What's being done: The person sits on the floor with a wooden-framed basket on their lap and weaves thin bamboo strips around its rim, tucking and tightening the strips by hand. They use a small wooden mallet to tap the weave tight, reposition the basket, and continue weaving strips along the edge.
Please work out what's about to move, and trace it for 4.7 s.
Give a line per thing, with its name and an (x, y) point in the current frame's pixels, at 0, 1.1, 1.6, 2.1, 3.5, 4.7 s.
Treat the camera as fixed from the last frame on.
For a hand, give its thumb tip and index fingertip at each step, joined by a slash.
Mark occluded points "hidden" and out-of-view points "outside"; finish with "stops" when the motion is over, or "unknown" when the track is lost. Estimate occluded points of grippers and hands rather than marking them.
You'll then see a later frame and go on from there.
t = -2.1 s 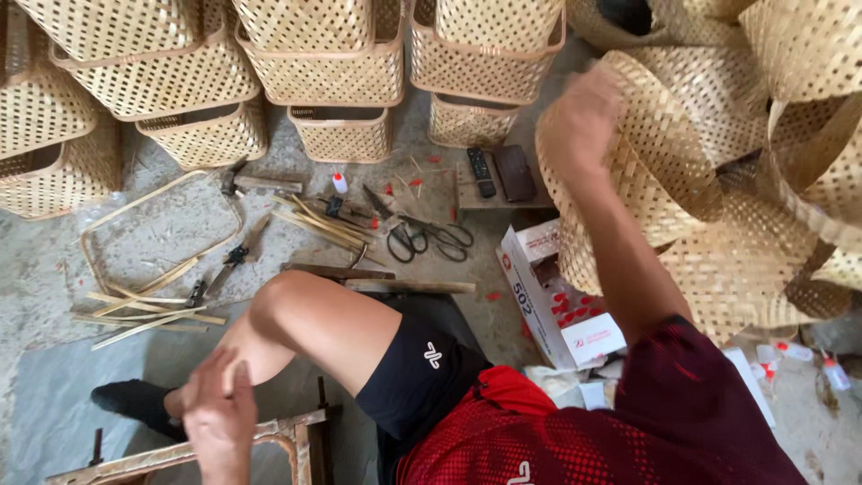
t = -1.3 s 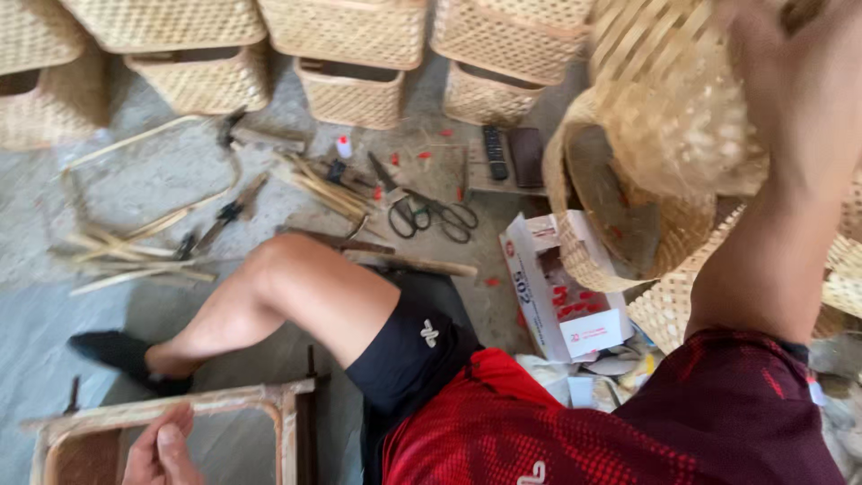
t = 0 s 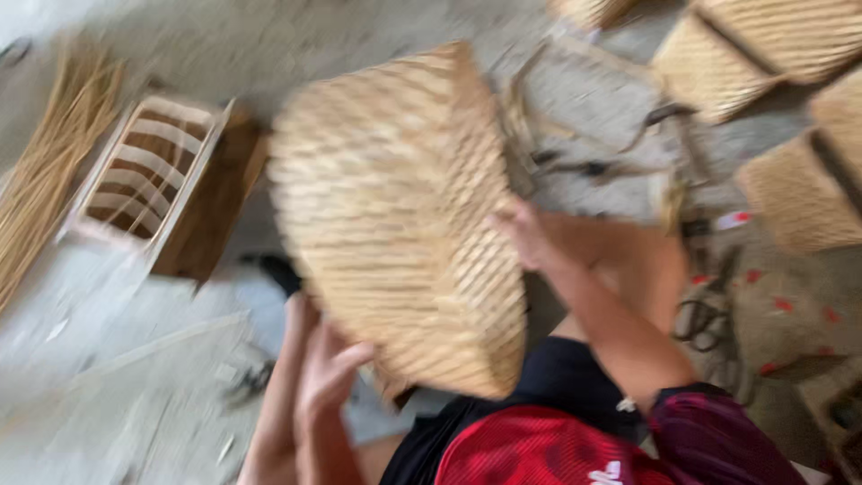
woven bamboo band: (404, 222) (387, 215) (411, 269) (403, 268) (393, 271) (391, 270)
left hand: (365, 346)/(366, 327) (374, 230)/(368, 220) unknown
right hand: (490, 217)/(485, 201) (433, 227)/(429, 219) (390, 215)/(402, 225) (397, 293)/(406, 291) (399, 275)/(412, 278) (390, 250)/(394, 227)

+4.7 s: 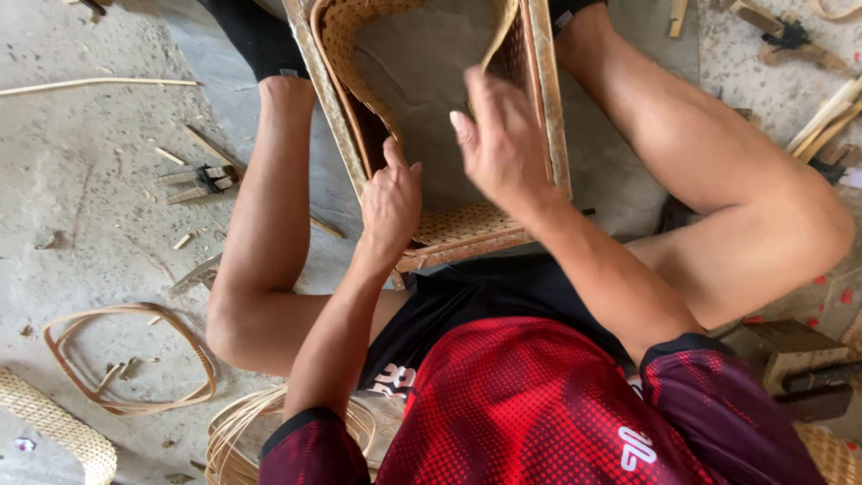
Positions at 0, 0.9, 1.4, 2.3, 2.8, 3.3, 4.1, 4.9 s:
woven bamboo band: (431, 121) (454, 148) (453, 151) (458, 158) (445, 150) (452, 147) (427, 119) (446, 97)
rectangular wooden basket mold: (438, 121) (438, 121) (438, 121) (442, 150) (442, 145) (450, 147) (425, 114) (438, 94)
left hand: (416, 162)/(386, 137) (395, 163)/(395, 169) (405, 164)/(375, 158) (545, 264)/(533, 209) (463, 195)/(460, 178) (388, 156)/(376, 156) (378, 158)/(373, 164) (498, 26)/(493, 22)
right hand: (451, 110)/(468, 64) (422, 241)/(412, 240) (439, 234)/(417, 228) (519, 114)/(539, 118) (487, 152)/(480, 130) (414, 233)/(402, 233) (357, 81)/(337, 41) outside

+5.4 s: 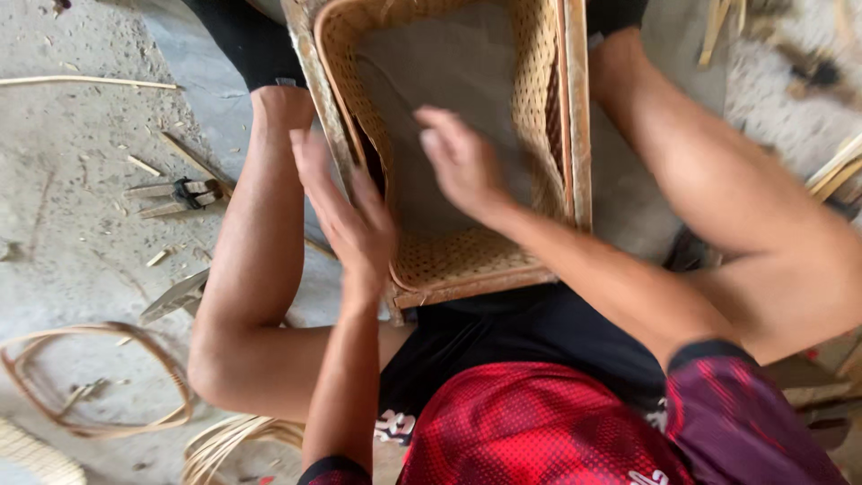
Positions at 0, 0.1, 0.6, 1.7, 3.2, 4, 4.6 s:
woven bamboo band: (451, 135) (451, 145) (441, 144) (421, 121) (451, 152) stops
rectangular wooden basket mold: (447, 141) (447, 151) (433, 149) (433, 125) (452, 158) stops
thin bamboo hoop: outside outside outside outside (441, 117) (450, 141) (443, 119)
left hand: (369, 166)/(334, 130) (364, 166)/(307, 130) (366, 178)/(314, 137) (515, 83)/(510, 89) (339, 158)/(330, 124) (390, 134)/(388, 137) (410, 81)/(404, 81)
right hand: (428, 131)/(421, 107) (397, 132)/(383, 118) (351, 160)/(347, 125) outside (554, 69)/(562, 53) (511, 98)/(525, 64) (513, 88)/(525, 69)

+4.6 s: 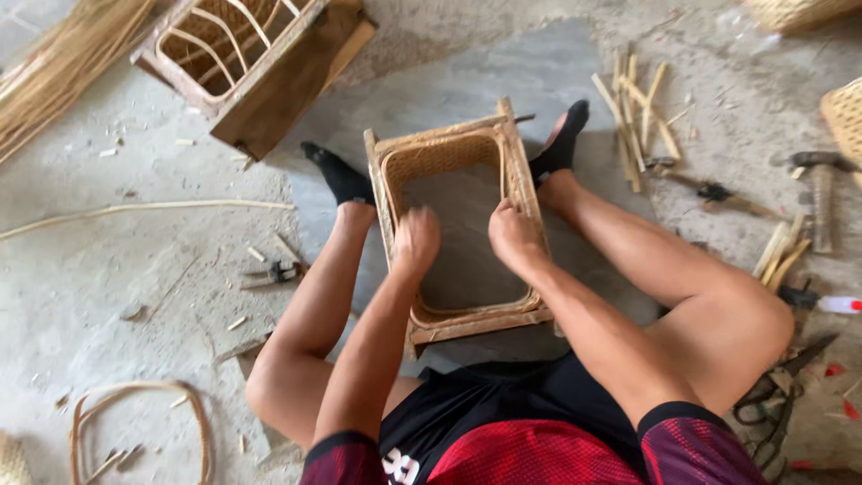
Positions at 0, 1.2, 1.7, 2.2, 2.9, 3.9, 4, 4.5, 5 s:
woven bamboo band: (454, 226) (454, 226) (454, 226) (454, 226) (458, 247) (458, 235) stops
rectangular wooden basket mold: (458, 232) (458, 232) (458, 232) (458, 232) (454, 249) (457, 246) (458, 247) (456, 239) (455, 236)
thin bamboo hoop: (454, 226) (451, 241) (449, 234) (452, 250) (459, 257) (458, 239) (460, 239) (458, 238) (461, 232)
left hand: (434, 208)/(431, 210) (447, 180)/(441, 179) (458, 226)/(448, 191) (428, 266)/(406, 243) (429, 291)/(422, 264) (445, 304)/(435, 281) (435, 308)/(427, 287) (428, 305)/(420, 278) (515, 228)/(507, 224)
right hand: (500, 210)/(508, 200) (489, 236)/(492, 235) (470, 232)/(471, 236) (395, 257)/(395, 255) (435, 354)/(428, 340) (517, 264)/(518, 257) (536, 282)/(533, 270) (519, 268)/(516, 262) (543, 162)/(550, 164)

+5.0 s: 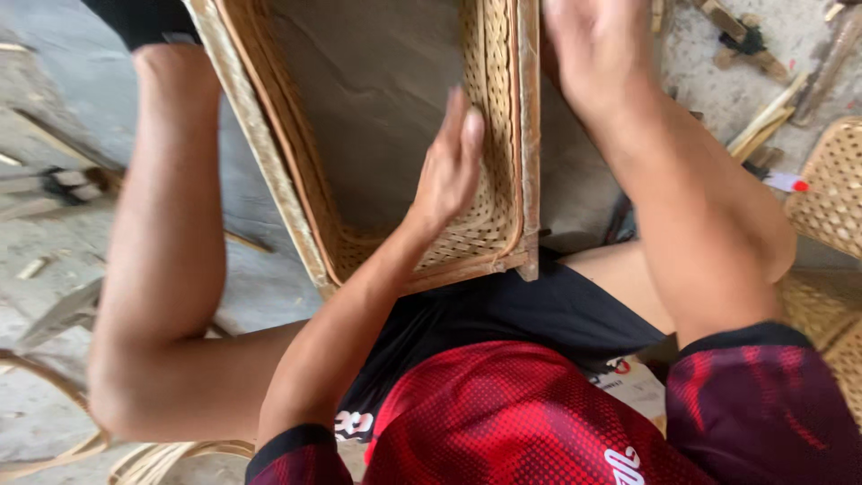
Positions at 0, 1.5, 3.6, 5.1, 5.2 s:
woven bamboo band: (391, 121) (397, 114) (405, 59) hidden (423, 42)
rectangular wooden basket mold: (384, 128) (396, 121) (368, 61) hidden (409, 61)
thin bamboo hoop: (391, 115) (389, 95) (389, 95) hidden hidden
left hand: (481, 116)/(457, 84) (323, 213)/(268, 177) (250, 29)/outside (253, 381)/(237, 383) (204, 366)/(182, 357)
right hand: outside (449, 265)/(424, 247) outside unknown

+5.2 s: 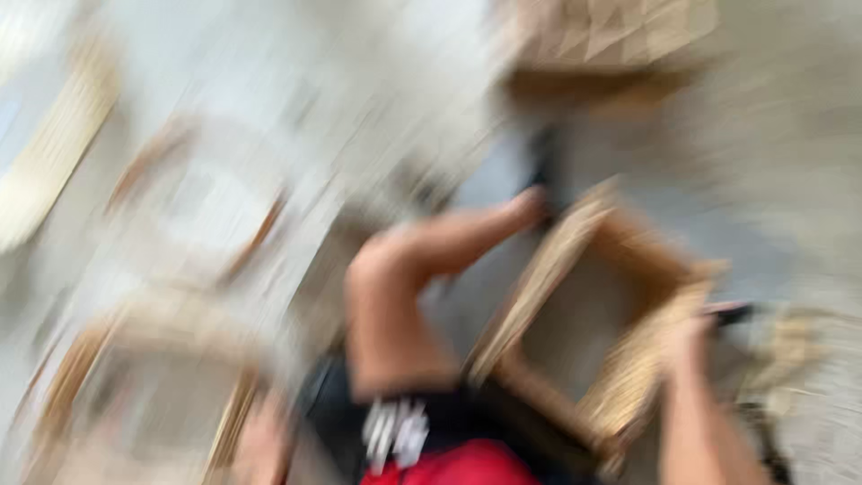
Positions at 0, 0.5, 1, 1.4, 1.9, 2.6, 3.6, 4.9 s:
woven bamboo band: (613, 330) (613, 355) stops
rectangular wooden basket mold: (599, 330) (619, 359) (601, 357) stops
thin bamboo hoop: hidden hidden (661, 336) (591, 309) (601, 321) (614, 326) (608, 333) (609, 352)
left hand: (353, 335)/(343, 318) (598, 152)/(596, 142) (565, 422)/(584, 426) (525, 396)/(546, 394) (531, 402)/(553, 398) (533, 405)/(558, 402) (545, 410)/(563, 404) (538, 428)/(561, 422)
right hand: (656, 301)/(688, 297) (708, 330)/(752, 315) (675, 448)/(680, 431) (774, 471)/(767, 458) outside outside outside outside

